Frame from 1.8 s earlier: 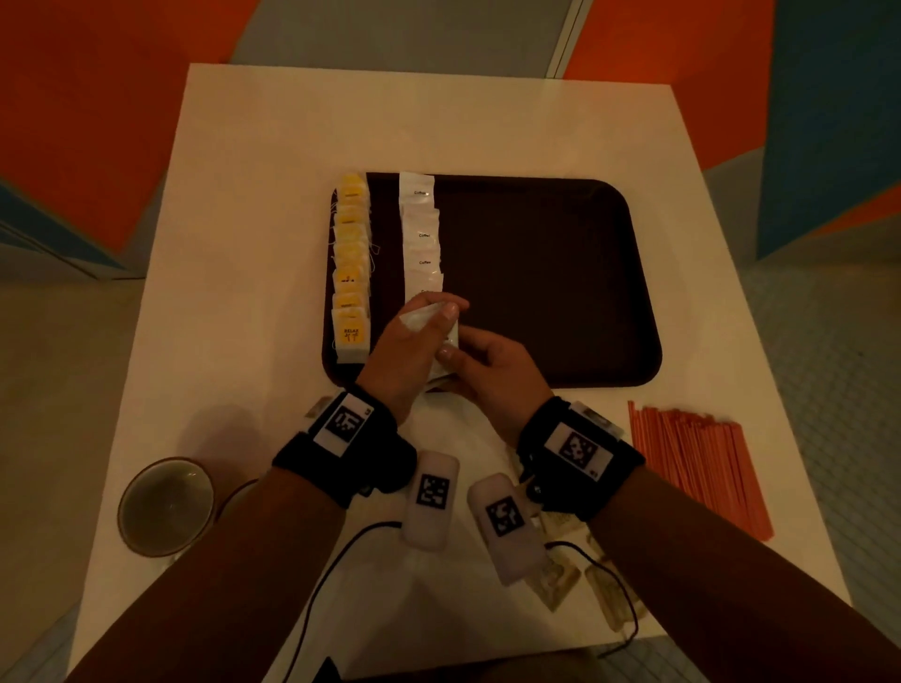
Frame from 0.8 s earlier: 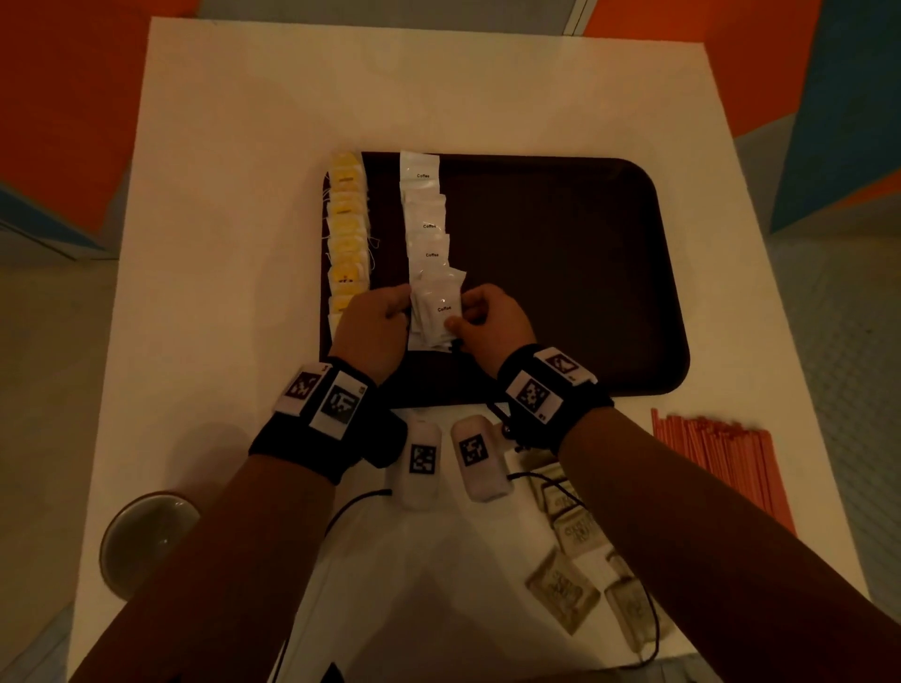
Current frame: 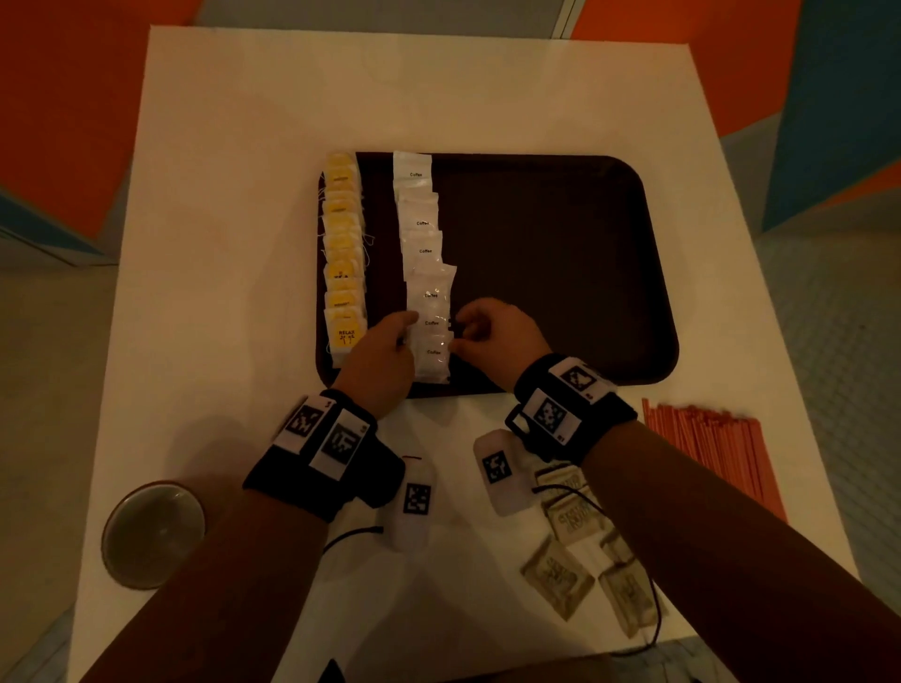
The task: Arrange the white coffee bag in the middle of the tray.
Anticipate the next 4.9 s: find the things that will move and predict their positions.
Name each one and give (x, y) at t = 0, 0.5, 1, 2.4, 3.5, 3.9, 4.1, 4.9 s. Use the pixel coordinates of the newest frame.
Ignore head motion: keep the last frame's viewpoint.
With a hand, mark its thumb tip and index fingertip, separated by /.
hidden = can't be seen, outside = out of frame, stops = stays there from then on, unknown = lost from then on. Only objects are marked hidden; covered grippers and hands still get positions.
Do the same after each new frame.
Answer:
left hand: (403, 344)/(415, 312) (397, 352)/(414, 318) (414, 325)/(420, 294) (414, 316)/(410, 278) (402, 331)/(390, 287) (404, 363)/(392, 313) (405, 358)/(391, 305) (401, 355)/(394, 308)
right hand: (451, 339)/(454, 317) (457, 330)/(431, 295) (462, 324)/(441, 291) (455, 325)/(442, 292) (466, 331)/(448, 303) (460, 360)/(439, 346) (460, 365)/(438, 340) (461, 347)/(437, 322)

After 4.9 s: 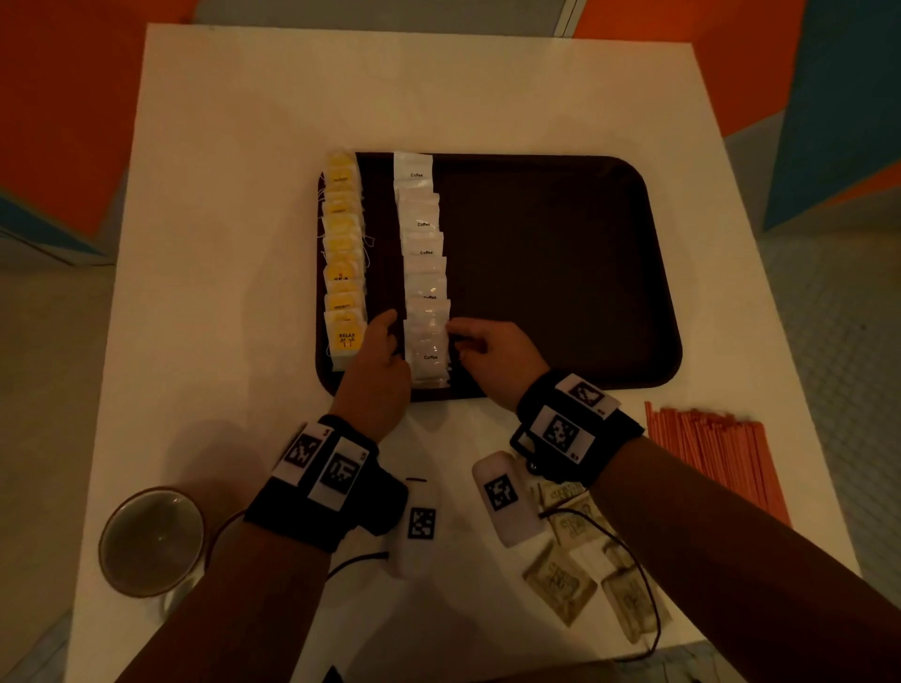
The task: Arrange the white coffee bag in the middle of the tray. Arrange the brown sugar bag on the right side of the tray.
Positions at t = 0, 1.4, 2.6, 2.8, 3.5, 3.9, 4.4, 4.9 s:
bunch of brown sugar packets: (560, 582) (560, 582) (560, 582) (560, 582) (560, 582) (560, 582) (551, 568) (504, 562)
left hand: (402, 359)/(396, 310) (417, 294)/(403, 248) (413, 267)/(402, 228) (414, 266)/(396, 225) (422, 359)/(450, 328) (484, 493)/(501, 479) (556, 577)/(527, 548) (515, 564)/(522, 553)
right hand: (464, 350)/(439, 325) (451, 297)/(445, 254) (456, 289)/(449, 245) (443, 285)/(439, 245) (476, 288)/(463, 241) (574, 435)/(557, 421) (560, 587)/(549, 541) (645, 534)/(631, 506)

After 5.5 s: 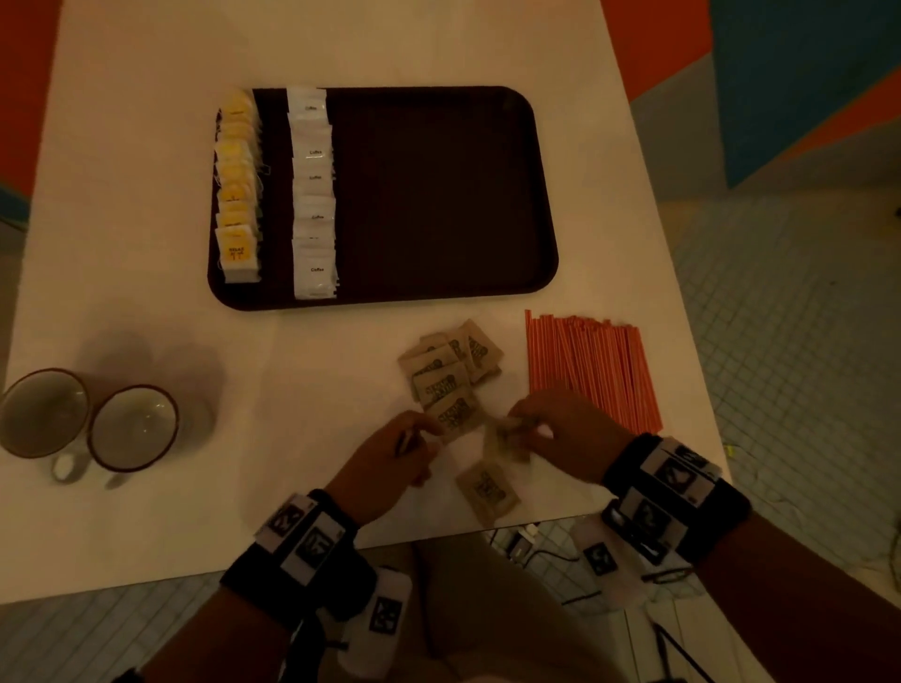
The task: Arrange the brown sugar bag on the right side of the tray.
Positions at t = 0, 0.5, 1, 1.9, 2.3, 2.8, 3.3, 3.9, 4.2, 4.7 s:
bunch of brown sugar packets: (411, 441) (385, 431) (404, 402) (404, 390) (391, 379) (401, 384) (390, 369) (379, 356) (367, 358) (359, 384)
bunch of brown sugar packets: (449, 372) (449, 372) (449, 372) (449, 372) (449, 372) (449, 372) (449, 372) (438, 383) (435, 385) (463, 386)
brown sugar packet: (487, 491) (483, 483) (433, 389) (426, 332) (436, 327) hidden hidden hidden hidden hidden
left hand: (431, 442)/(445, 433) (384, 383)/(423, 396) (438, 392)/(439, 374) (381, 319)/(435, 328) (348, 309)/(409, 324) (377, 303)/(463, 343) (406, 378)/(437, 371) (405, 364)/(403, 336) (397, 364)/(396, 342) (351, 332)/(390, 340)
right hand: (507, 430)/(503, 430) (483, 470)/(466, 468) (444, 391)/(434, 379) (446, 324)/(433, 326) (459, 325)/(468, 318) (406, 348)/(390, 354) (381, 425)/(362, 374) (447, 378)/(423, 332) (431, 372)/(404, 337) (413, 352)/(404, 327)

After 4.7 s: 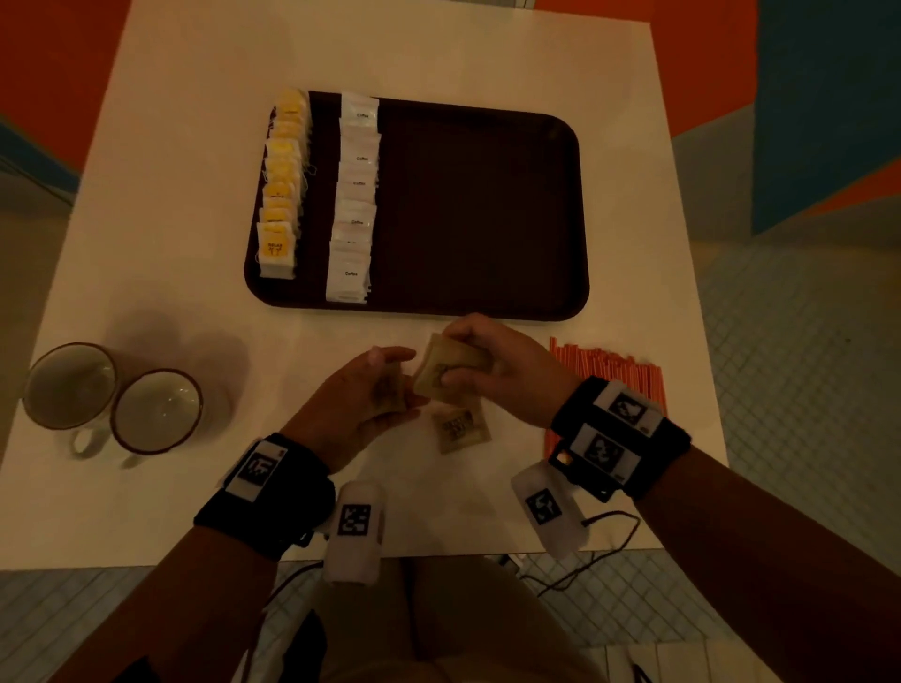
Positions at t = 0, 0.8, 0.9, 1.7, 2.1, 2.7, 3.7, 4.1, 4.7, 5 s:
bunch of brown sugar packets: (386, 394) (433, 366) (404, 311) (429, 125) (430, 129) (428, 151) stops
left hand: (384, 342)/(419, 354) (457, 331)/(468, 311) (438, 294)/(436, 258) (416, 121)/(416, 124) (414, 119)/(407, 134) (406, 150)/(409, 150) (405, 164)/(408, 144) (399, 164)/(400, 142) (395, 160)/(401, 139) (395, 174)/(398, 146)
right hand: (444, 369)/(436, 343) (418, 395)/(401, 311) (429, 327)/(439, 246) (440, 112)/(429, 127) (437, 119)/(444, 142) (444, 162)/(455, 148) (444, 178)/(456, 164) (443, 178)/(449, 164) (451, 178)/(447, 157) (448, 199)/(446, 183)

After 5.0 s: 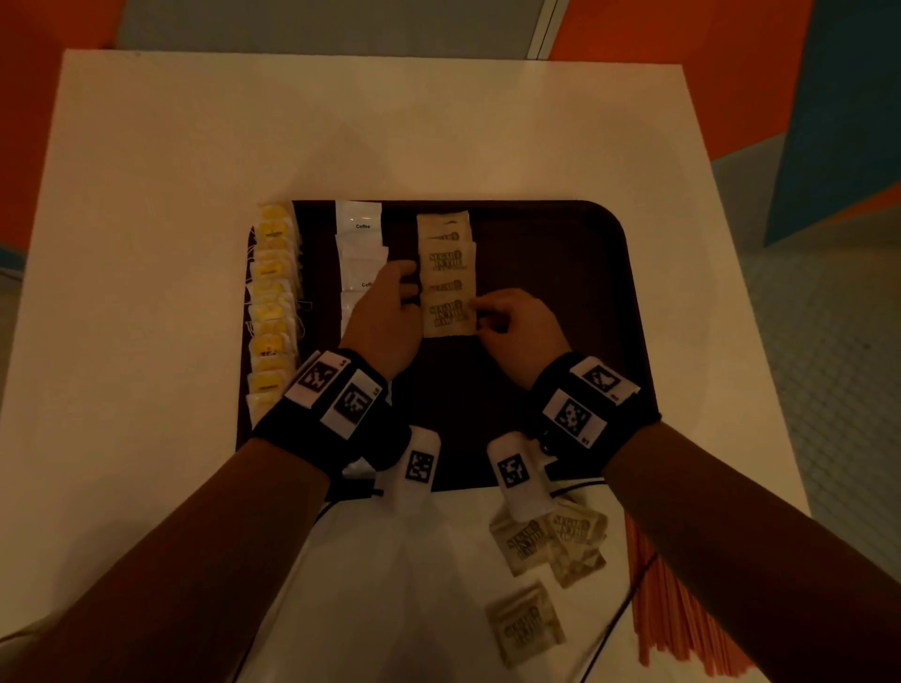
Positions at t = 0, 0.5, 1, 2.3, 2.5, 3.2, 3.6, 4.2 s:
right hand: (479, 324)/(472, 298) (466, 325)/(459, 286) (476, 331)/(469, 304) (483, 333)/(475, 290) stops

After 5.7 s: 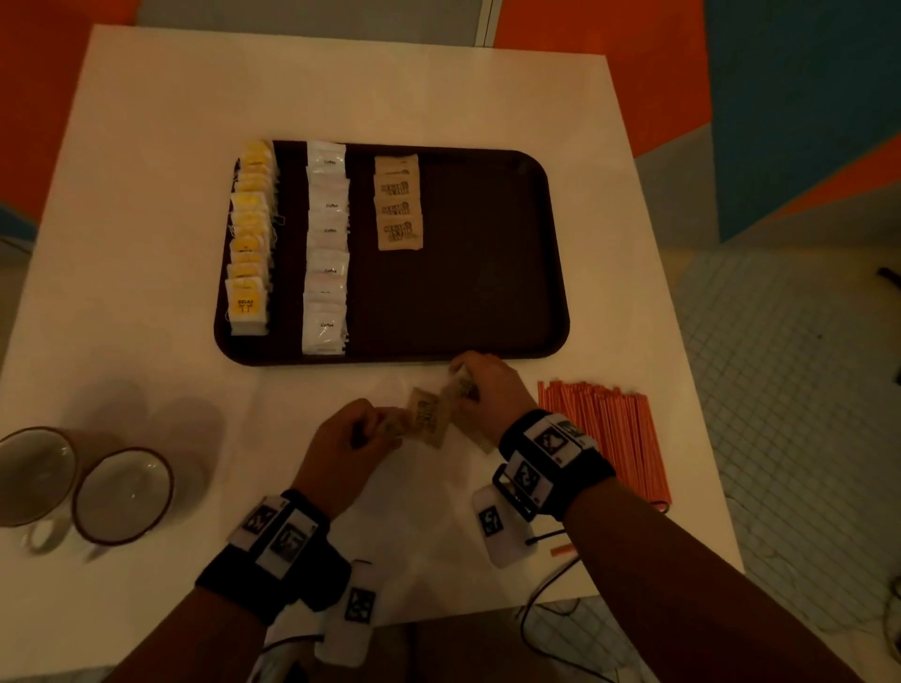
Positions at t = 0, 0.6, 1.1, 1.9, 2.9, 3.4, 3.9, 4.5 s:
bunch of brown sugar packets: (427, 417) (403, 383) (321, 373) (294, 439) (329, 415) (330, 422) (350, 399) (373, 410)
left hand: (394, 425)/(378, 439) (358, 369)/(405, 372) (284, 363)/(335, 357) (297, 392)/(324, 392) (293, 344)/(376, 359) (284, 322)/(350, 329) (299, 325)/(351, 331) (271, 310)/(355, 360)
right hand: (454, 396)/(450, 370) (405, 363)/(402, 330) (340, 331)/(321, 321) (391, 419)/(400, 379) (374, 387)/(376, 373) (350, 463)/(343, 450) (370, 426)/(364, 407) (409, 432)/(399, 422)

